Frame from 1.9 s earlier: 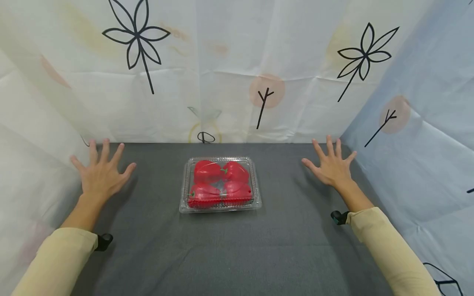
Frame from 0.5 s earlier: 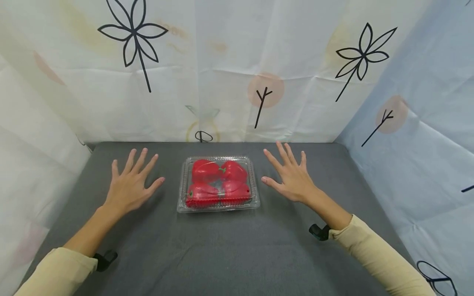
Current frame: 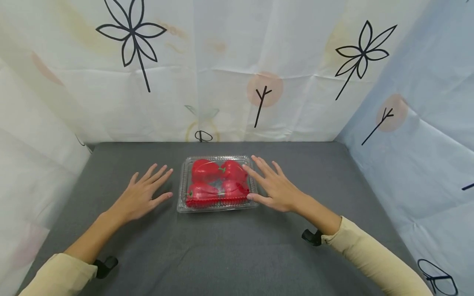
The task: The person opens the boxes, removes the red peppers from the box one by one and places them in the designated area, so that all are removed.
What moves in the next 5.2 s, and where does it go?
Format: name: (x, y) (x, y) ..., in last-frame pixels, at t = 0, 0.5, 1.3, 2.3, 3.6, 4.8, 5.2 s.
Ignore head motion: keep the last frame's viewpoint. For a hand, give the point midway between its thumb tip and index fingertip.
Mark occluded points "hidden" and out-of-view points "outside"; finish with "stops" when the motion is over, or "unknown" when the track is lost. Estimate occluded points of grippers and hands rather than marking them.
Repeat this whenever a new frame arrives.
left hand: (168, 184) (175, 196) (176, 199) (179, 202) (180, 203) stops
right hand: (245, 182) (229, 209) (214, 216) (202, 214) (199, 212) (199, 214) (197, 209)

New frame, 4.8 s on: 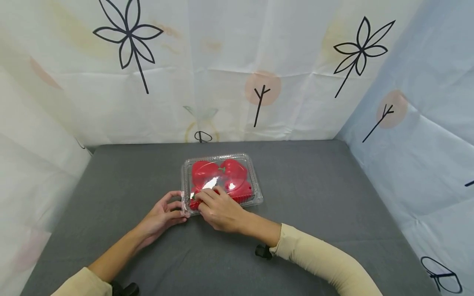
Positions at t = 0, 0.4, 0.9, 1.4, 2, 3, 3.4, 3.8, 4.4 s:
left hand: (183, 204) (184, 204) (182, 200) stops
right hand: (199, 214) (197, 210) (199, 212) (200, 209) (223, 197) (248, 191) (253, 190) (254, 191) (255, 184)

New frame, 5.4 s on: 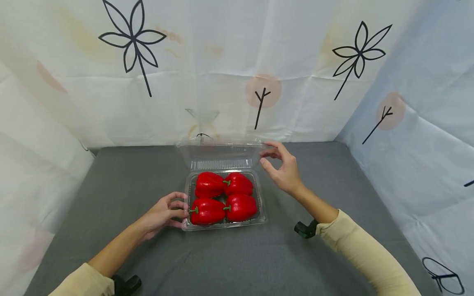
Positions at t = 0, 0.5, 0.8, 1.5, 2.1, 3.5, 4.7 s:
right hand: (262, 152) (260, 136) (256, 141) (257, 152) (256, 162) (242, 211) (240, 212)

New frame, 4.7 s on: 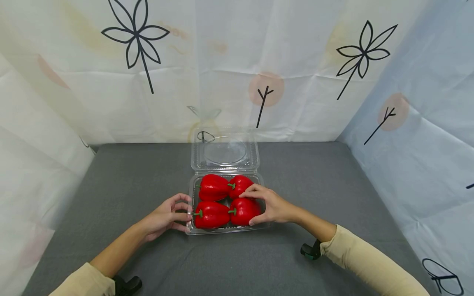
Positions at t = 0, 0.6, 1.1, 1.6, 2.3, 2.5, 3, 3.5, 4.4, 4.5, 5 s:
red bell pepper: (245, 211) (245, 210) (246, 207) (254, 197) (287, 163) (295, 160) (307, 161) (313, 165) stops
right hand: (242, 212) (243, 210) (245, 205) (254, 194) (290, 158) (298, 155) (310, 155) (317, 158) (318, 155) (316, 153) (276, 158)

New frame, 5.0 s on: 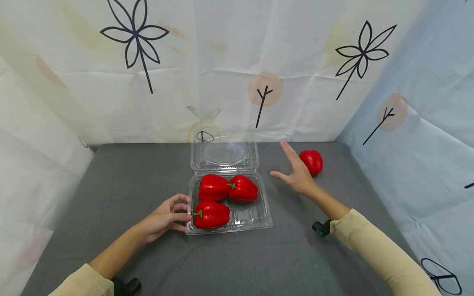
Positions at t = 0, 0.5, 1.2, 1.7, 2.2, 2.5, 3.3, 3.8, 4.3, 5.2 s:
red bell pepper: (243, 188) (243, 188) (242, 188) (242, 188) (243, 189) (243, 187) (248, 181) (259, 173) (270, 170) (286, 165)
right hand: (276, 158) (248, 182) (240, 186) (240, 186) (239, 184) (238, 183) (243, 178) (256, 170) (268, 165) (285, 159)

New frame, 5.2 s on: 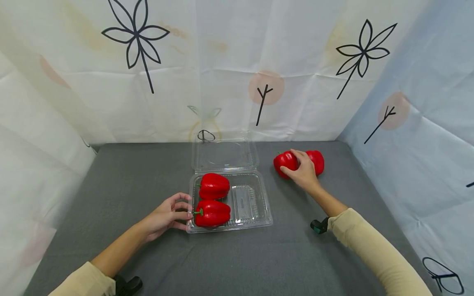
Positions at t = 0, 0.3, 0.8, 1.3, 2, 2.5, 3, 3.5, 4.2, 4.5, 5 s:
right hand: (286, 159) (286, 161) (285, 161) (278, 156) (231, 189) (215, 208) (209, 214) stops

